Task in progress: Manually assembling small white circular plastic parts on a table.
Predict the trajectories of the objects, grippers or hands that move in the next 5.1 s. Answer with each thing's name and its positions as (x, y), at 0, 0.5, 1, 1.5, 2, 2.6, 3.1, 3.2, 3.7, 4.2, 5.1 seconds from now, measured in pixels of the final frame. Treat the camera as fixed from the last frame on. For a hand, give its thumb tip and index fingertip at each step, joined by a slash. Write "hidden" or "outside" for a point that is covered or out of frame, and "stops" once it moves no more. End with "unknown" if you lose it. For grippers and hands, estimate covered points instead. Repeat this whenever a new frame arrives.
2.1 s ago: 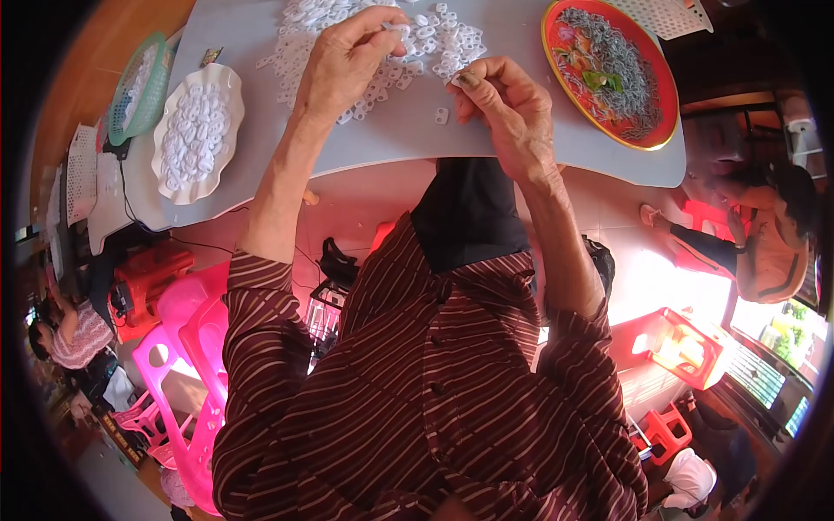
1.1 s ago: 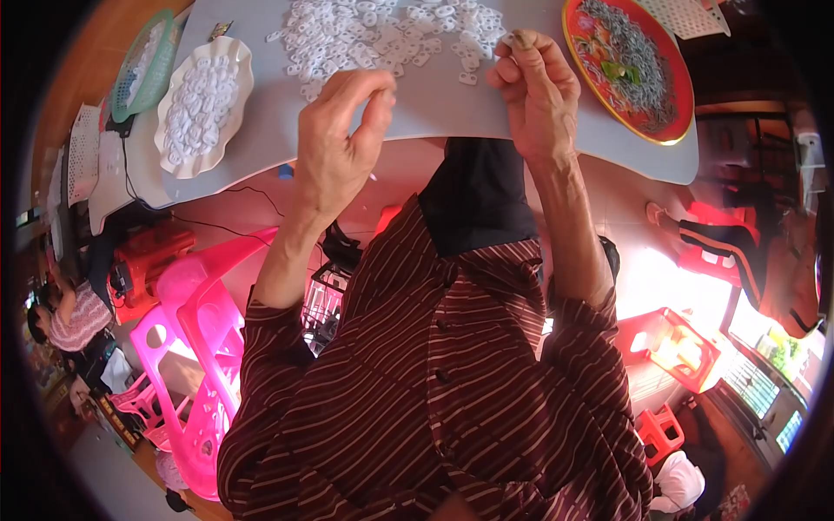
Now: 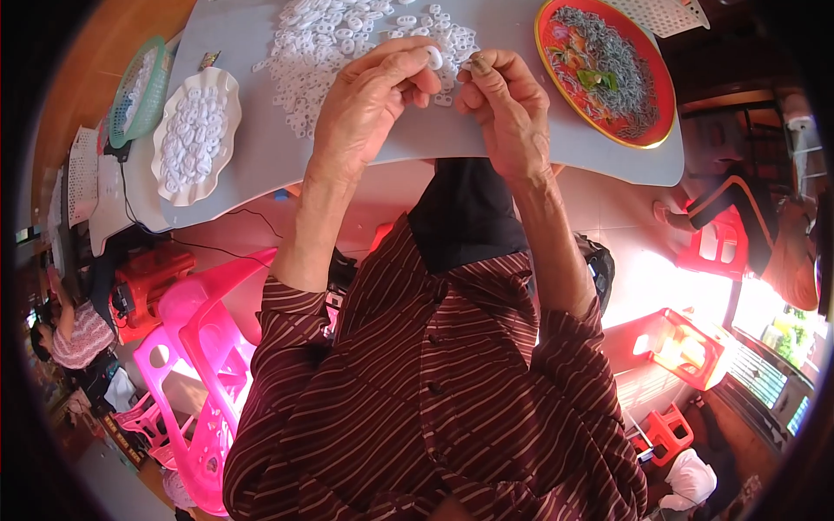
white plastic plate with holes: (467, 65) (470, 64) (463, 65) (449, 66) (448, 67) (450, 64) (452, 69) (441, 78) (440, 92) (438, 96) (440, 99)
white oval plastic cap: (433, 57) (443, 66) (444, 67) (437, 56) (442, 57) (447, 60) (449, 67) (438, 74) (436, 89) (436, 93) (438, 96)
left hand: (415, 54)/(435, 51) (435, 72)/(440, 60) (439, 71)/(442, 61) (428, 54)/(433, 42) (432, 49)/(435, 42) (437, 50)/(440, 53) (438, 69)/(439, 82) (428, 70)/(430, 84) (426, 78)/(424, 88) (424, 88)/(428, 82) (433, 90)/(430, 103)
right hand: (483, 63)/(473, 66) (484, 63)/(472, 63) (478, 66)/(468, 59) (462, 73)/(455, 58) (457, 76)/(458, 54) (460, 75)/(459, 56) (460, 85)/(460, 61) (444, 94)/(445, 64) (427, 112)/(435, 73) (426, 112)/(436, 86) (433, 111)/(441, 92)

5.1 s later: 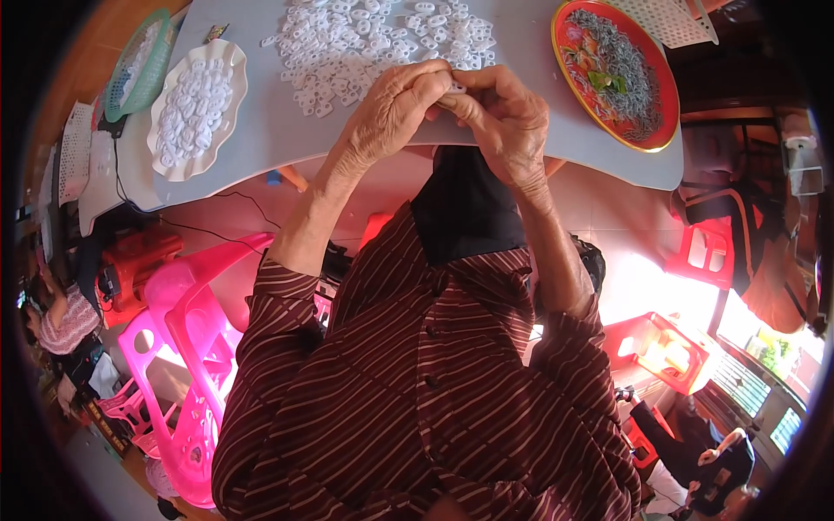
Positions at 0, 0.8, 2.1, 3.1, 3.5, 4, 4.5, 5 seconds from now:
white plastic plate with holes: hidden hidden hidden (444, 16) (424, 17) hidden hidden hidden
left hand: (451, 78)/(444, 90) (440, 76)/(440, 91) (411, 51)/(420, 67) (419, 61)/(421, 71) (418, 62)/(420, 72) (421, 63)/(421, 73) (419, 57)/(419, 62) (397, 39)/(398, 29)
right hand: (448, 98)/(457, 81) outside (473, 12)/(467, 6) (450, 12)/(448, 7) (437, 17)/(430, 10) (447, 14)/(445, 7) (447, 19)/(437, 15) (451, 61)/(438, 47)

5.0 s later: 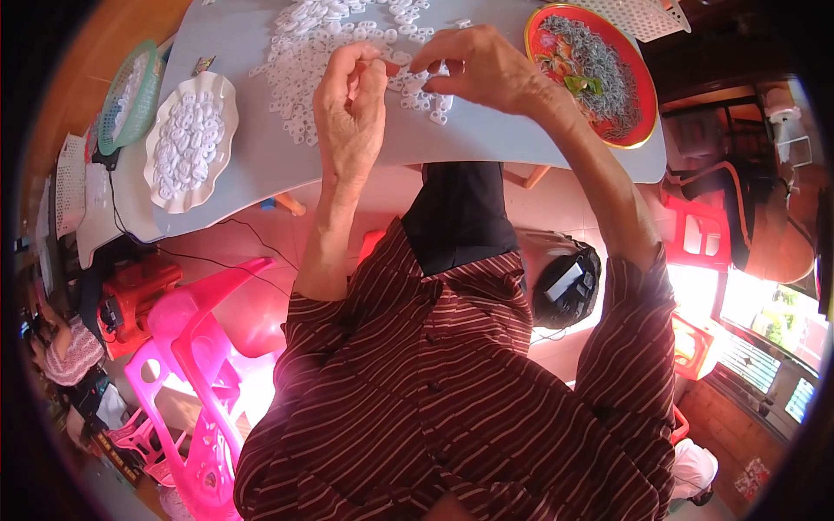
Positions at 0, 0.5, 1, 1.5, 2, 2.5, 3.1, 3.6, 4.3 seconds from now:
small metal spring: hidden hidden hidden hidden hidden hidden (466, 108) (447, 83) (451, 97)
left hand: (378, 63)/(378, 54) (396, 57)/(396, 46) (426, 52)/(430, 52) (421, 82)/(424, 78) (424, 113)/(427, 105) (439, 105)/(441, 98) (432, 120)/(443, 100) (426, 121)/(430, 101) (424, 120)/(423, 109)
right hand: (431, 80)/(418, 67) (423, 58)/(416, 49) (430, 34)/(423, 36) (523, 18)/(518, 14) (542, 33)/(545, 28) (564, 32)/(564, 30) (479, 113)/(469, 102) (463, 90)/(455, 83) (464, 110)/(453, 89)

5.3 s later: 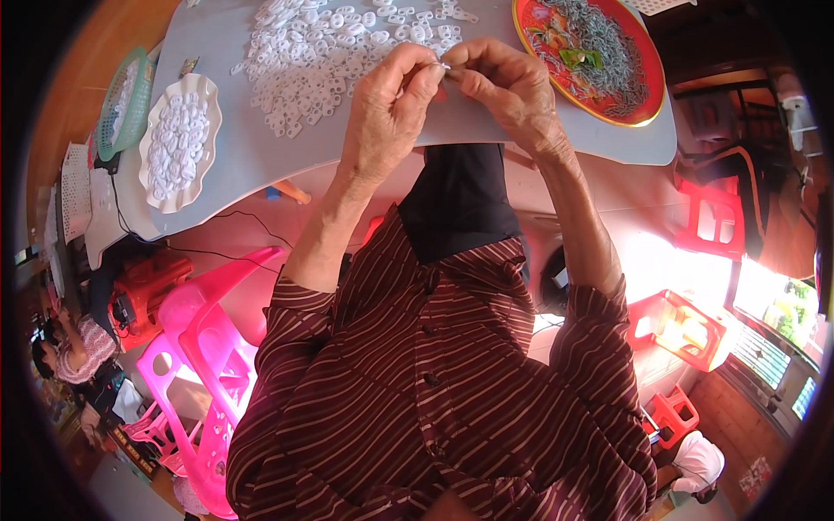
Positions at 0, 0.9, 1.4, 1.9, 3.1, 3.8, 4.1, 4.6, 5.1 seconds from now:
white plastic plate with holes: (443, 68) (448, 93) (451, 97) (450, 94) (444, 78) (441, 80) (446, 75) (449, 68) (465, 55)
left hand: (439, 68)/(436, 67) (439, 89)/(443, 93) (440, 92)/(439, 98) (441, 91)/(438, 95) (443, 87)/(440, 90) (441, 89)/(444, 89) (439, 84)/(434, 90) (415, 28)/(417, 17) (427, 42)/(432, 36)
right hand: (458, 77)/(448, 64) (462, 81)/(453, 55) (458, 83)/(450, 80) (461, 73)/(458, 62) (452, 80)/(450, 57) (449, 73)/(450, 77) (458, 62)/(453, 67) (454, 65)/(455, 68) (477, 52)/(469, 53)

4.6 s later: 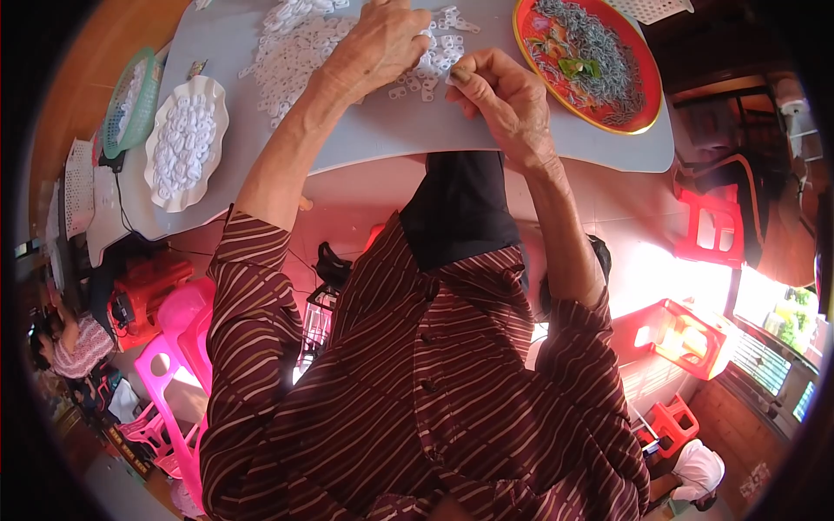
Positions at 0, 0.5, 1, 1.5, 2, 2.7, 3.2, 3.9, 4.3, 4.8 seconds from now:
white plastic plate with holes: (451, 77) (466, 64) (459, 76) (454, 70) (456, 64) (453, 64) (456, 65) (453, 85) (461, 85) hidden
white oval plastic cap: hidden (441, 50) (449, 76) (444, 56) (454, 59) (450, 60) (454, 61) (450, 83) (458, 82) hidden
left hand: (418, 38)/(421, 26) (430, 51)/(435, 45) (439, 72)/(442, 76) (433, 46)/(442, 60) (445, 58)/(436, 73) (441, 56)/(438, 66) (443, 59)/(440, 70) (439, 72)/(438, 85) (449, 72)/(451, 95) (438, 83)/(446, 108)
right hand: (456, 73)/(457, 77) (478, 61)/(471, 62) (471, 71)/(461, 69) (464, 75)/(460, 58) (463, 76)/(460, 51) (460, 81)/(457, 51) (461, 82)/(460, 52) (446, 96)/(451, 79) (454, 91)/(458, 79) outside

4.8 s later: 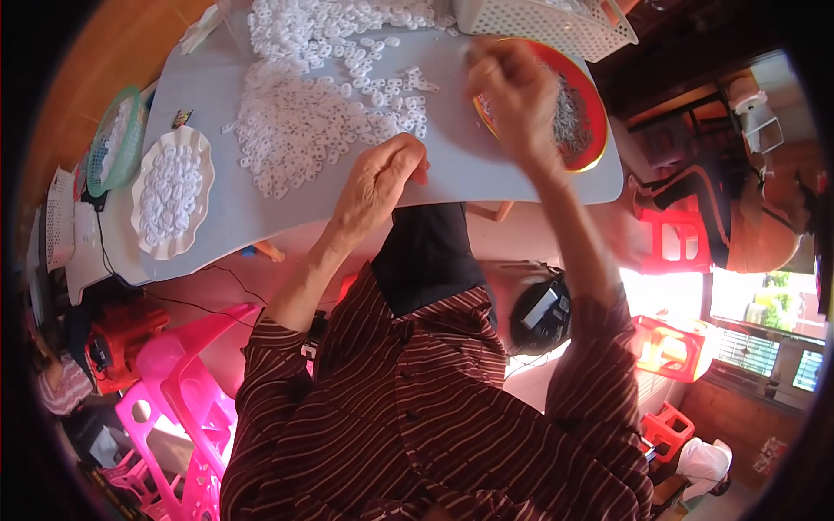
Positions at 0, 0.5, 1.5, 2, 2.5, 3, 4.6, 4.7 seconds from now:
white plastic plate with holes: hidden hidden (399, 65) (384, 93) (402, 107) (388, 115) (398, 141) (400, 141)
left hand: (409, 141)/(416, 163) (360, 121)/(373, 139) (381, 130)/(385, 144) (385, 106)/(387, 110) (393, 113)/(391, 116) (380, 121)/(386, 117) (395, 141)/(398, 136) (393, 142)/(396, 137)
right hand: (477, 59)/(474, 52) (459, 12)/(458, 7) (391, 72)/(387, 65) (394, 91)/(385, 98) (419, 101)/(408, 104) (400, 114)/(397, 117) (505, 72)/(510, 71) (505, 71)/(510, 70)

